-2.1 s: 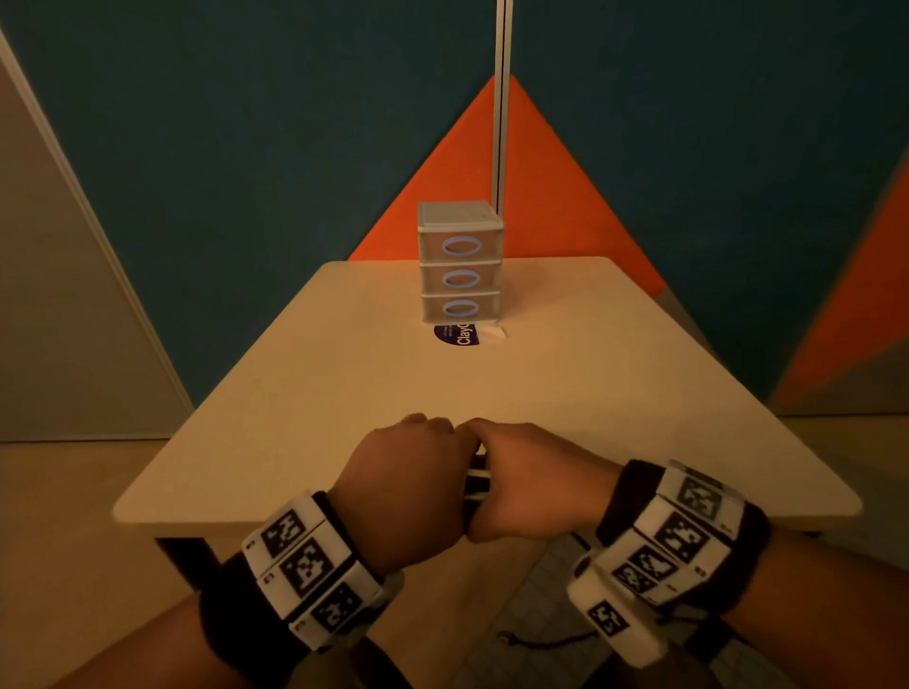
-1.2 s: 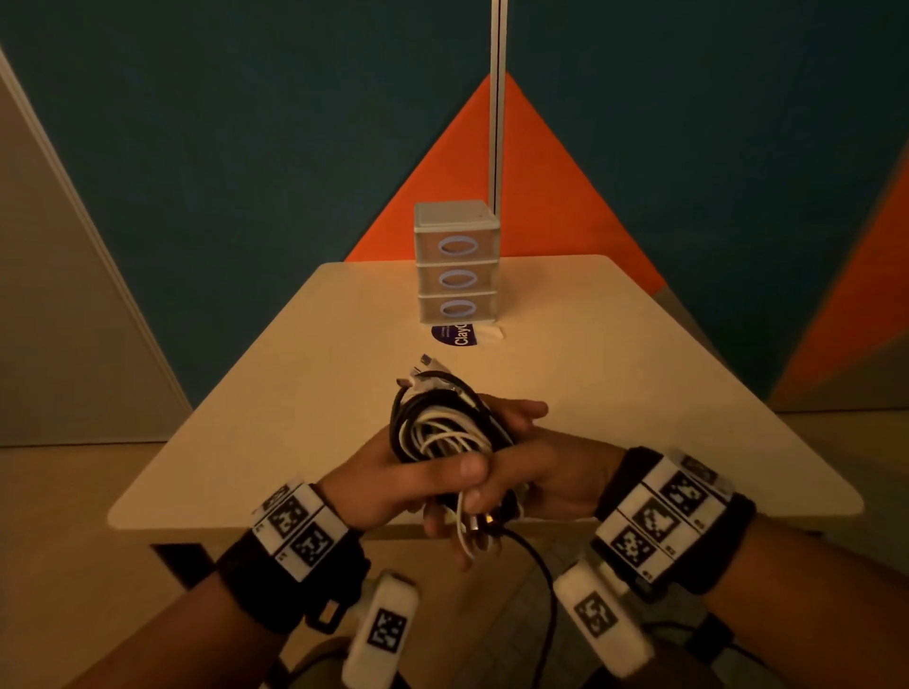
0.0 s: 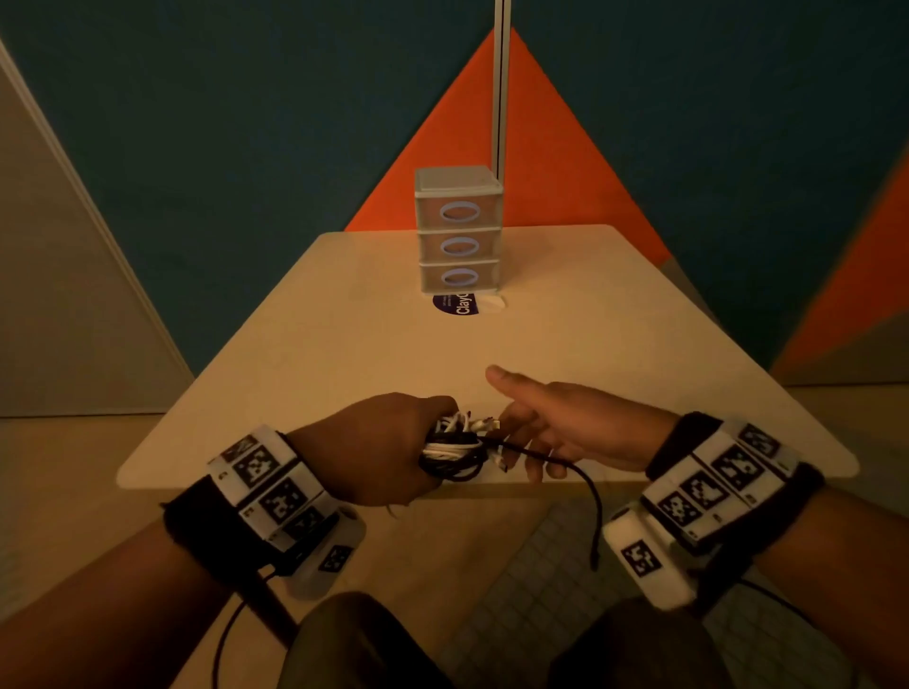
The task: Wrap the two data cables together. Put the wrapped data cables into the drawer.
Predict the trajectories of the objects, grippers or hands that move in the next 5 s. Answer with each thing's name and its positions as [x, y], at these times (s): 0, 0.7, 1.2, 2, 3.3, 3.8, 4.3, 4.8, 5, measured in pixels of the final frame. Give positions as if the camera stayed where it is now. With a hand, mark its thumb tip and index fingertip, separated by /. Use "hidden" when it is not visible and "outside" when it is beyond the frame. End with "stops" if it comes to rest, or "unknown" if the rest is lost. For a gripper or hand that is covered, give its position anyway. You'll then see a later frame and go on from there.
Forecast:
black and white cable bundle: [454, 446] [472, 443] [471, 350] [376, 329] [463, 410] [462, 338] [479, 202] [456, 160] [431, 118]
left hand: [451, 472]/[455, 438] [480, 480]/[498, 358] [459, 427]/[469, 359] [443, 350]/[441, 317] [497, 444]/[480, 444] [493, 363]/[495, 348] unknown
right hand: [487, 372]/[485, 448] [465, 481]/[478, 464] [474, 407]/[460, 403] [468, 457]/[467, 478] [478, 376]/[483, 308] [477, 294]/[452, 286] [501, 148]/[469, 207] [502, 113]/[482, 137] [507, 219]/[488, 231]

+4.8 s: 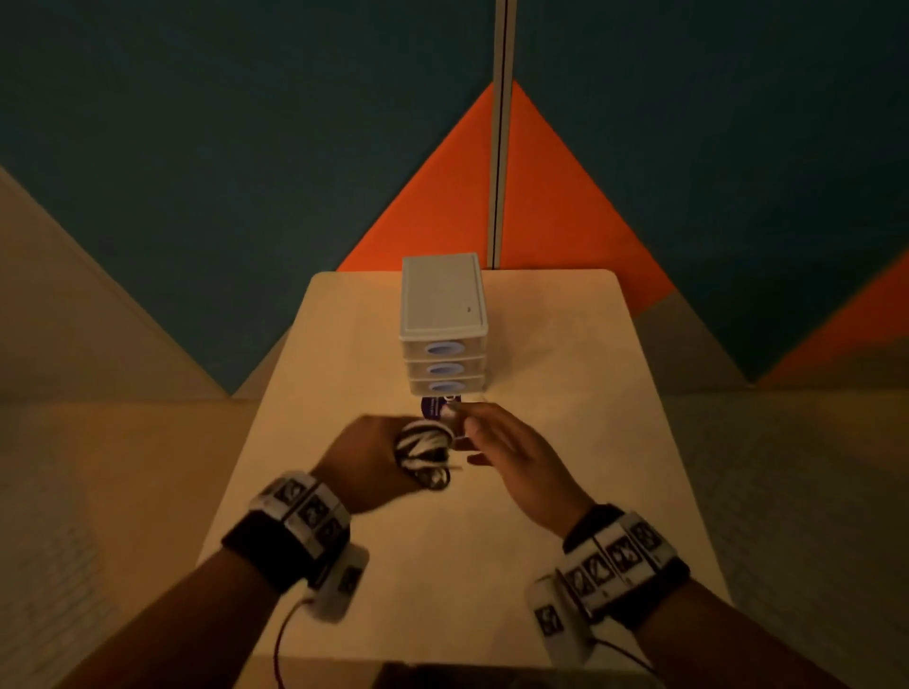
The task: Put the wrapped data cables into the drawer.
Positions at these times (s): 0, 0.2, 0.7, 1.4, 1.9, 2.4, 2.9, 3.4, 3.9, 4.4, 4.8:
black and white cable bundle: [425, 450] [405, 339] [424, 301] [427, 305] [430, 307] [420, 308] [435, 390] [451, 385] [437, 391] [434, 396] [435, 400]
clear plastic drawer with blue handle: [446, 386] [446, 386] [446, 386] [447, 385] [439, 398] [429, 404] stops
left hand: [440, 482]/[444, 447] [407, 366]/[407, 346] [434, 325]/[422, 313] [436, 322]/[420, 313] [435, 323]/[421, 316] [424, 325]/[418, 317] [426, 429]/[420, 421] [454, 420]/[455, 382] [429, 386]/[435, 377] [418, 407]/[427, 379] [422, 418]/[431, 386]
right hand: [467, 424]/[451, 414] [483, 415]/[465, 425] [455, 392]/[445, 396] [461, 394]/[457, 393] [456, 414]/[452, 412] [457, 446]/[453, 452] [425, 422]/[425, 379] [451, 400]/[446, 376] [450, 394]/[459, 384] [447, 413]/[469, 376] [446, 423]/[462, 379]

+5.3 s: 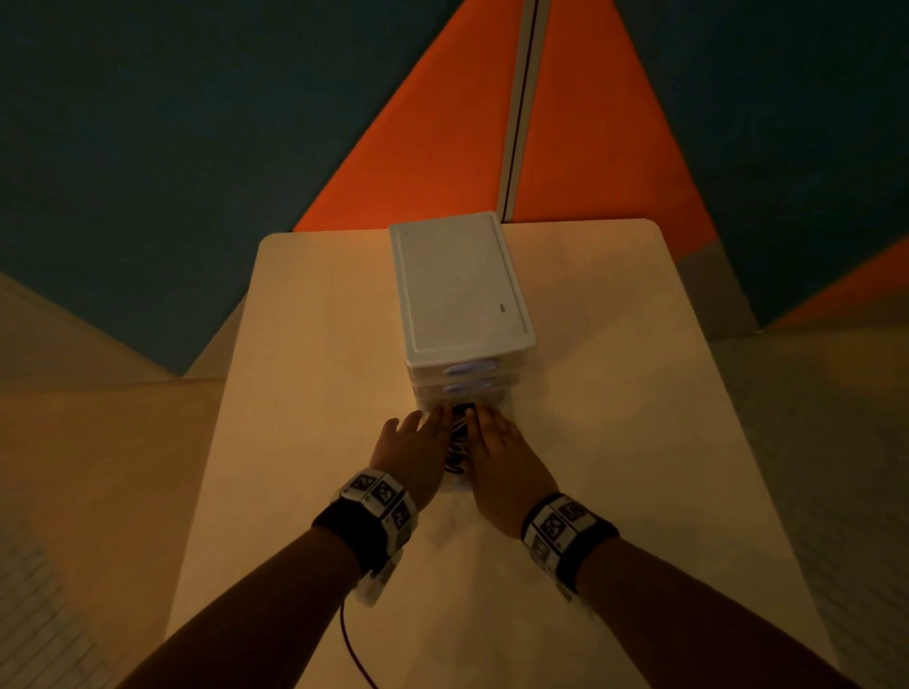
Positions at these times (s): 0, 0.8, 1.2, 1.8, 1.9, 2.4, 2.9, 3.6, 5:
black and white cable bundle: [459, 439] [457, 431] [465, 423] [465, 423] [465, 423] [465, 423] [457, 419] [455, 413] hidden
clear plastic drawer with blue handle: [457, 482] [457, 482] [457, 482] [471, 467] [473, 459] [454, 442] [454, 442] [444, 445] [470, 390]
left hand: [441, 453]/[448, 404] [444, 359]/[441, 309] [443, 358]/[442, 306] [440, 362]/[441, 315] [435, 365]/[438, 318] [431, 371]/[441, 316] [438, 372]/[441, 324] [436, 363]/[443, 311] [427, 373]/[441, 317]
right hand: [464, 462]/[475, 412] [478, 427]/[478, 400] [543, 452]/[551, 487] [497, 478]/[477, 475] [496, 471]/[477, 465] [505, 441]/[502, 451] [444, 470]/[465, 407] [459, 439]/[477, 395] [479, 399]/[470, 397]

